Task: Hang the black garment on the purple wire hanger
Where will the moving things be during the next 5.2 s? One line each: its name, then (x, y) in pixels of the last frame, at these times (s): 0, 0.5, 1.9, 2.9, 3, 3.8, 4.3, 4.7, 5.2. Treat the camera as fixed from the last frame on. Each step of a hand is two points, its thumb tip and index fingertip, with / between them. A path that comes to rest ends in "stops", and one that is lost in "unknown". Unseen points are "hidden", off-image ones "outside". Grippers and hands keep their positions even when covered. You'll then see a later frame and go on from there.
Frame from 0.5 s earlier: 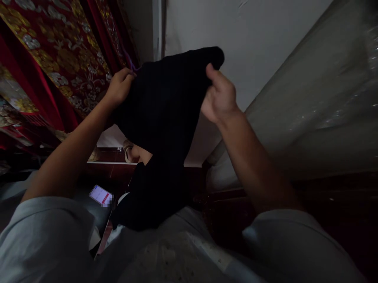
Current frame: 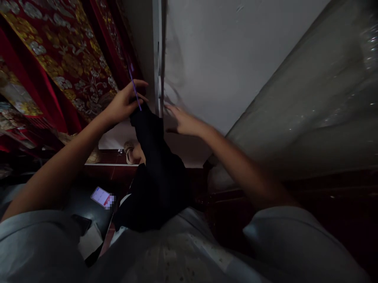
black garment: (157, 161) (152, 172) (163, 137) (160, 140) (160, 141) (155, 141) (154, 141) (160, 137) (166, 145)
purple wire hanger: (136, 93) (152, 109) (164, 68) (165, 77) stops
left hand: (145, 101)/(150, 96) (164, 113)/(167, 109) (163, 144)/(160, 141) (161, 157)/(163, 150) (161, 157)/(161, 149) (165, 158)/(165, 152) (163, 159)/(163, 157) (167, 159)/(169, 158) (160, 116)/(163, 108)
right hand: (165, 131)/(161, 107) (168, 131)/(168, 112) (183, 111)/(193, 78) (164, 153)/(164, 149) (163, 155)/(163, 150) (167, 152)/(168, 154) (166, 151)/(166, 155) (172, 116)/(174, 122) (169, 95)/(171, 101)

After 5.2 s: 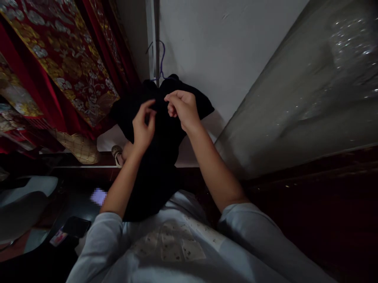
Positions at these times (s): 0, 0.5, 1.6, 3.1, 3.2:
black garment: (162, 141) (154, 144) (153, 156) (165, 158) (164, 159)
left hand: (156, 114)/(159, 107) (158, 92)/(156, 94) (124, 134)/(130, 142) unknown
right hand: (164, 94)/(166, 100) (157, 92)/(162, 100) (157, 137)/(160, 141) (169, 99)/(167, 95) (167, 97)/(166, 95)

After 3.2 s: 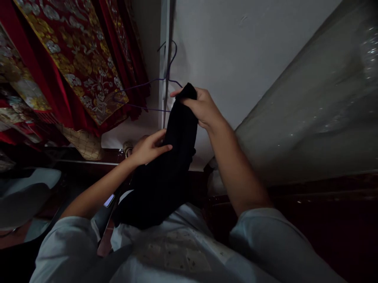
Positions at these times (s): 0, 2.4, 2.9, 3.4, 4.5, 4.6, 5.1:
black garment: (168, 161) (165, 146) (168, 141) (169, 145) (142, 157) (140, 159) (162, 147)
purple wire hanger: (165, 79) (165, 79) (165, 79) (165, 79) (121, 108) (113, 112) (137, 75)
right hand: (176, 98)/(175, 96) (208, 99)/(210, 98) (219, 82)/(205, 91) (211, 91)/(192, 102) (178, 118)/(172, 106) (174, 119)/(171, 103) (191, 78)/(187, 89)

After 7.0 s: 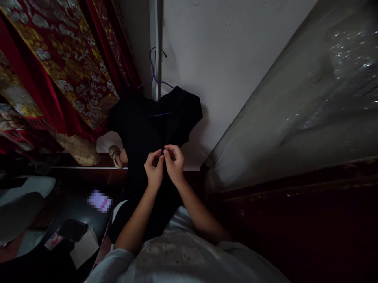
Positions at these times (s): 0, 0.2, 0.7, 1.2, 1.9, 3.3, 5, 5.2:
black garment: (151, 140) (149, 142) (148, 141) (151, 139) (157, 156) (154, 155) (162, 153) (161, 151)
left hand: (163, 155)/(163, 150) (168, 153)/(166, 148) (166, 154)/(166, 150) (162, 154)/(165, 153) (162, 133)/(166, 126) (122, 128)/(123, 135) (136, 153)/(139, 145) (126, 141)/(123, 140)
right hand: (165, 150)/(165, 148) (167, 150)/(167, 143) (167, 151)/(168, 152) (165, 139)/(169, 143) (170, 94)/(169, 97) (160, 137)/(164, 139) (177, 107)/(191, 110) (185, 103)/(195, 106)

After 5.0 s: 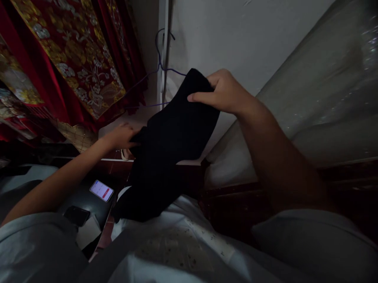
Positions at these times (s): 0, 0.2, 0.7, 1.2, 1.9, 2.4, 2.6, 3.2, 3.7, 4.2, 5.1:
black garment: (165, 145) (164, 143) (166, 155) (160, 149) (158, 147) (158, 143) (164, 131) (169, 128) (169, 127) (157, 161) (161, 133)
purple wire hanger: (161, 69) (161, 69) (161, 69) (161, 69) (161, 69) (163, 66) (160, 58) (161, 66) (160, 61) (123, 79) (179, 56)
left hand: (139, 145)/(142, 136) (129, 132)/(126, 131) (161, 153)/(148, 154) (139, 131)/(143, 109) (129, 127)/(128, 130) (136, 86)/(143, 78) (139, 81)/(139, 82) (148, 69)/(148, 76) (145, 72)/(141, 75) (134, 89)/(131, 89) (114, 75)/(118, 73)
right hand: (185, 97)/(200, 100) (192, 93)/(204, 96) (176, 76)/(174, 92) (174, 87)/(172, 100) (183, 95)/(191, 101) (184, 96)/(189, 103) (211, 75)/(215, 66) unknown

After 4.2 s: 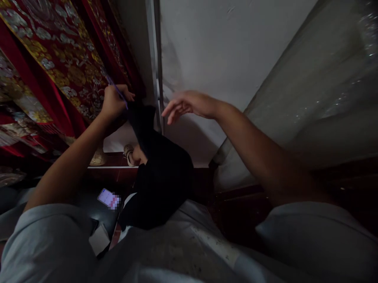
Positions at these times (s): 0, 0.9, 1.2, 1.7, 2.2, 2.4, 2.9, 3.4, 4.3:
black garment: (158, 167) (160, 140) (159, 135) (155, 143) (157, 144) (160, 146) (160, 142) (161, 139) (160, 150)
purple wire hanger: (120, 94) (170, 68) (167, 57) (156, 71) (159, 81) stops
left hand: (131, 101)/(128, 102) (110, 93)/(114, 90) (143, 116)/(152, 104) (147, 121)/(147, 108) (147, 128)/(145, 127) (156, 133)/(155, 132) (151, 146)/(151, 145) (164, 154)/(163, 151) (159, 125)/(161, 115)
right hand: (172, 95)/(165, 115) (179, 114)/(186, 82) (176, 101)/(187, 74) (177, 112)/(182, 79) (174, 127)/(178, 125) (172, 139)/(168, 155) (170, 146)/(168, 153) (164, 150)/(165, 159) (165, 81)/(166, 98)

